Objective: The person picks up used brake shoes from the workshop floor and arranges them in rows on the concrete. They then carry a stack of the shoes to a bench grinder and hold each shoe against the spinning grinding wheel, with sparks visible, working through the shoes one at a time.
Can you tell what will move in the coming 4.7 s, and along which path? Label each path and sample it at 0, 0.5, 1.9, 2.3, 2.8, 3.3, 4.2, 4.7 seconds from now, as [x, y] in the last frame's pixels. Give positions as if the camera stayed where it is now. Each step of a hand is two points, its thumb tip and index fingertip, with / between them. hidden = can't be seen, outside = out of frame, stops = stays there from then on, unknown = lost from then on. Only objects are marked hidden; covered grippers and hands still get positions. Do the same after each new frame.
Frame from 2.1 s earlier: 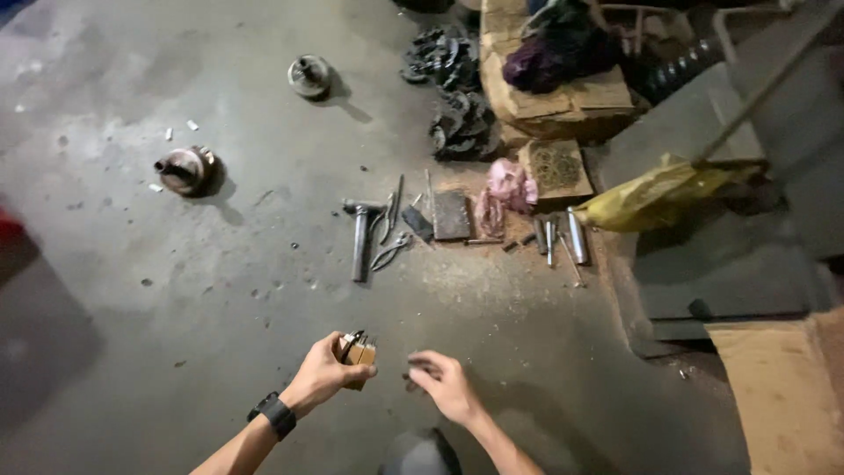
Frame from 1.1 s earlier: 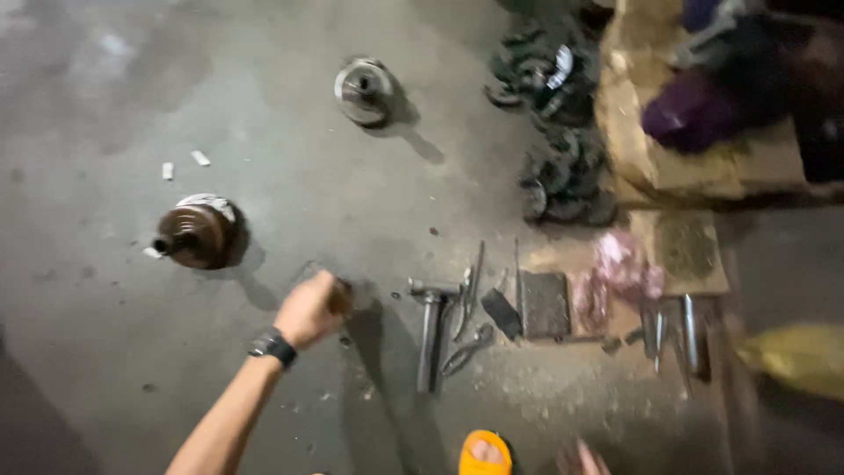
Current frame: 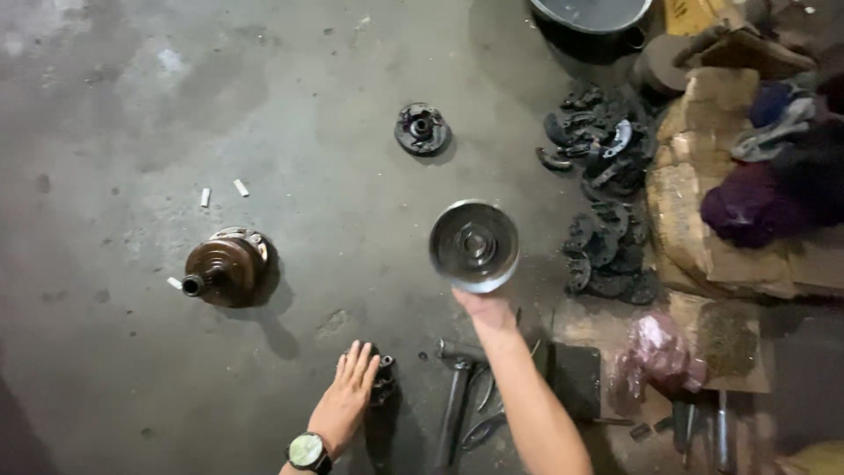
stack of tan-lined brake shoes: [382, 379] [382, 379] [382, 379] [382, 379] [382, 379] [382, 379] [365, 360] [371, 362]
steel clutch drum with shaft: [473, 245] [444, 226] [462, 181] [457, 180] [457, 180] [464, 190] [412, 200] [412, 200]
round black clutch plate assembly: [422, 129] [422, 129] [422, 129] [419, 125] [393, 190] stops
left hand: [359, 393]/[372, 356] [360, 395]/[374, 356] [324, 337]/[339, 298] [323, 340]/[339, 298] [322, 338]/[340, 300] [324, 338]/[341, 299] [321, 360]/[332, 319] [357, 384]/[350, 361]
right hand: [456, 259]/[462, 233] [477, 206]/[457, 211] [467, 181]/[478, 170] [417, 150]/[426, 117] [473, 172]/[489, 155] [467, 193]/[484, 185] [367, 403]/[361, 353] [384, 374]/[379, 346]

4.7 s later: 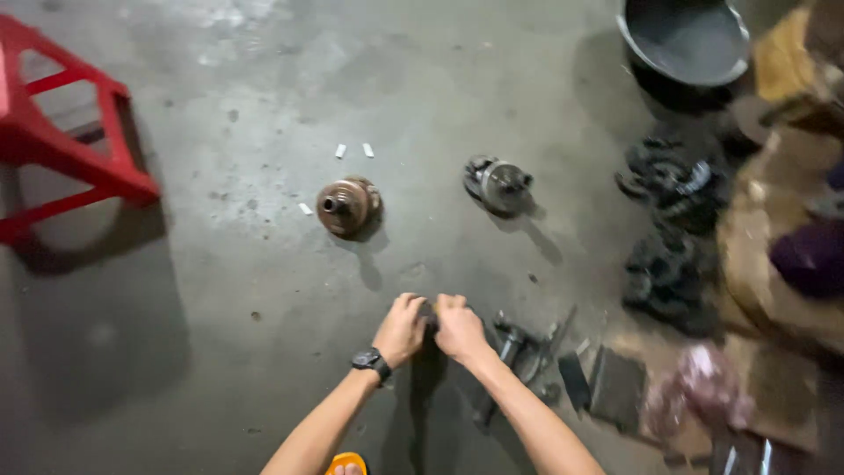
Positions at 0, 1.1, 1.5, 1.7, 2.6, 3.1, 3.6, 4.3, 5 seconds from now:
stack of tan-lined brake shoes: [429, 318] hidden hidden hidden hidden hidden outside outside outside

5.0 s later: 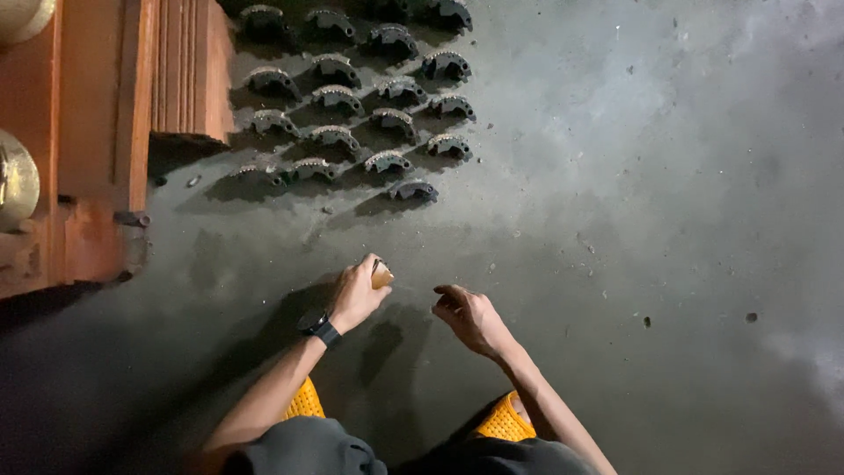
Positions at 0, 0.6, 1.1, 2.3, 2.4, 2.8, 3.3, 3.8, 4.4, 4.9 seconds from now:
stack of tan-lined brake shoes: [380, 276] [370, 269] [348, 253] hidden hidden hidden hidden hidden hidden hidden
left hand: [389, 288]/[378, 265] [371, 282]/[370, 257] [362, 259]/[361, 256] [365, 257]/[362, 243] [368, 255]/[362, 242] [370, 251]/[364, 243] [362, 259]/[366, 241] stops
right hand: [436, 308]/[436, 289] [436, 302]/[435, 283] [437, 287]/[435, 268] [422, 71]/[416, 56] [406, 82]/[397, 69] [416, 72]/[411, 62] [395, 70]/[390, 49] [390, 98]/[387, 74] [402, 62]/[397, 55] [402, 89]/[399, 79]

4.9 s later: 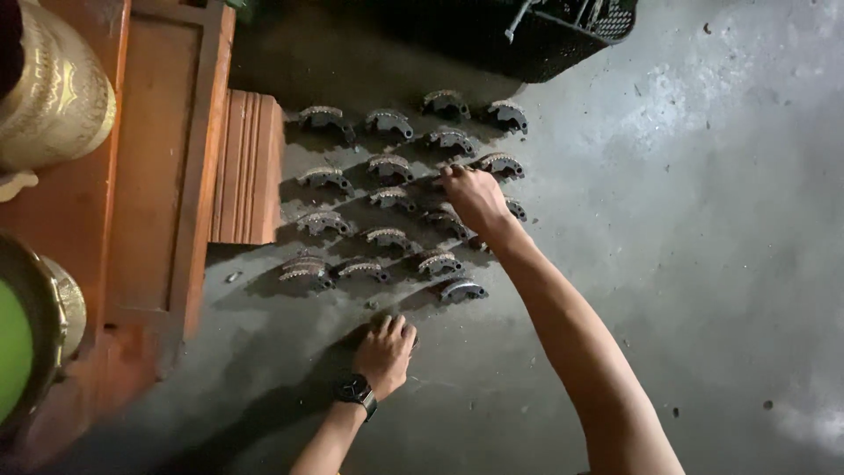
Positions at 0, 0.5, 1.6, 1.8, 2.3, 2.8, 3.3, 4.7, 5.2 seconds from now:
stack of dark worn brake shoes: [446, 103] [446, 103] [446, 103] [446, 103] [446, 103] [446, 103] [440, 95] [469, 421] [476, 433]
left hand: [407, 352]/[409, 332] [404, 352]/[408, 328] [414, 344]/[408, 333] [411, 346]/[408, 333] [407, 347]/[409, 333] [417, 348]/[411, 336] [410, 353]/[413, 335] [471, 440]/[473, 395] [492, 472]/[490, 442]
right hand: [453, 182]/[449, 170] [458, 186]/[451, 163] [527, 183]/[527, 173] [525, 185]/[524, 175] [519, 187]/[518, 175] [452, 99]/[444, 76] [439, 98]/[434, 95] [489, 471]/[463, 450] [509, 460]/[512, 445]

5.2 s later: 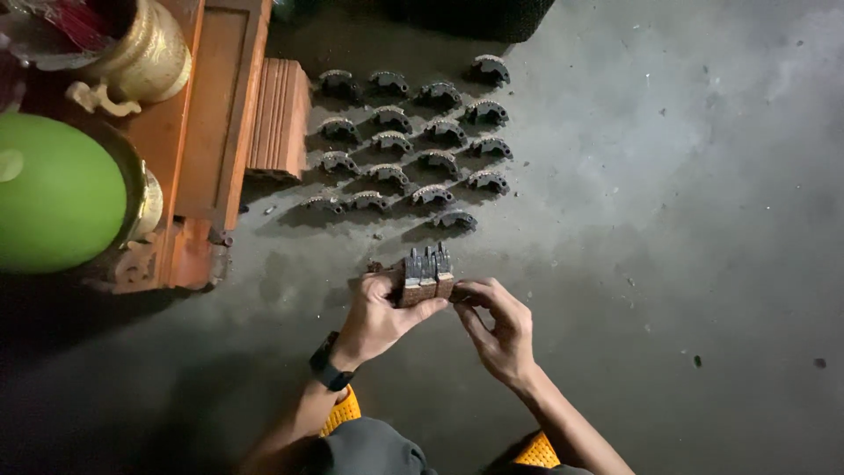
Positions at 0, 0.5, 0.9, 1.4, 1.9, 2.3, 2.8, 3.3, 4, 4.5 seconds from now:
stack of dark worn brake shoes: [427, 274] [388, 291] [386, 298] [395, 272] [379, 277] [415, 272] [429, 311] [450, 326] [456, 307] [498, 223]
left hand: [439, 303]/[439, 282] [359, 288]/[392, 293] [364, 301]/[393, 291] [380, 282]/[400, 268] [362, 282]/[404, 266] [422, 284]/[425, 275] [437, 326]/[438, 319] [460, 341]/[460, 329] [465, 311]/[470, 307] [479, 292]/[485, 292]
right hand: [460, 306]/[460, 287] [484, 310]/[477, 299] [473, 313]/[467, 301] [461, 290]/[450, 273] [492, 289]/[480, 285] [438, 300]/[446, 287] [453, 329]/[450, 287] [462, 356]/[455, 307] [464, 330]/[456, 297] [495, 226]/[490, 224]

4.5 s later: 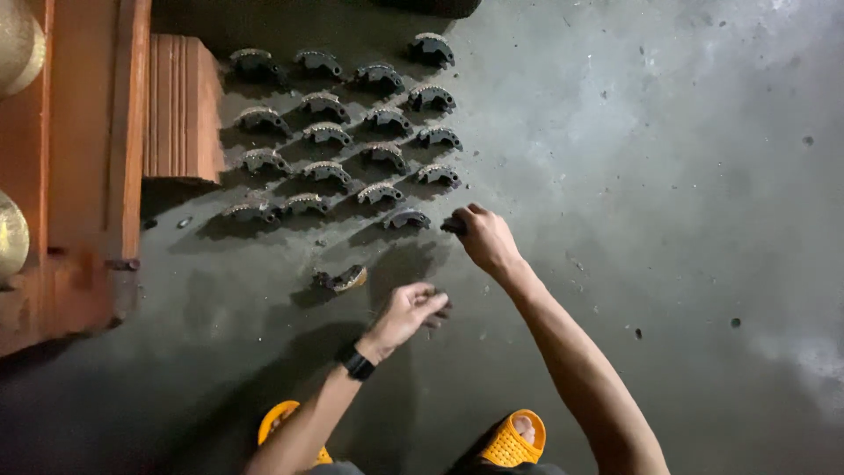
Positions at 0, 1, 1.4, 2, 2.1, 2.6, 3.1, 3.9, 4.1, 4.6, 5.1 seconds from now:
stack of dark worn brake shoes: [438, 137] [438, 137] [438, 137] [438, 137] [438, 137] [438, 137] [431, 135] [435, 135] [432, 137] [430, 240] [374, 271]
left hand: [441, 299]/[447, 297] [428, 303]/[436, 307] [410, 283]/[420, 285] [401, 284]/[412, 287] [403, 283]/[415, 285] [406, 285]/[417, 288] [404, 285]/[414, 285] [403, 288]/[414, 289] [402, 287]/[413, 289] [385, 246]/[436, 260] [384, 291]/[402, 272]
right hand: [453, 226]/[447, 224] [443, 188]/[448, 162] [453, 158]/[437, 143] [452, 142]/[451, 122] [450, 137]/[448, 113] [460, 96]/[453, 75] [433, 133]/[425, 122] [438, 136]/[437, 133] [439, 132]/[436, 133] [427, 255]/[416, 228] [430, 336]/[418, 300]

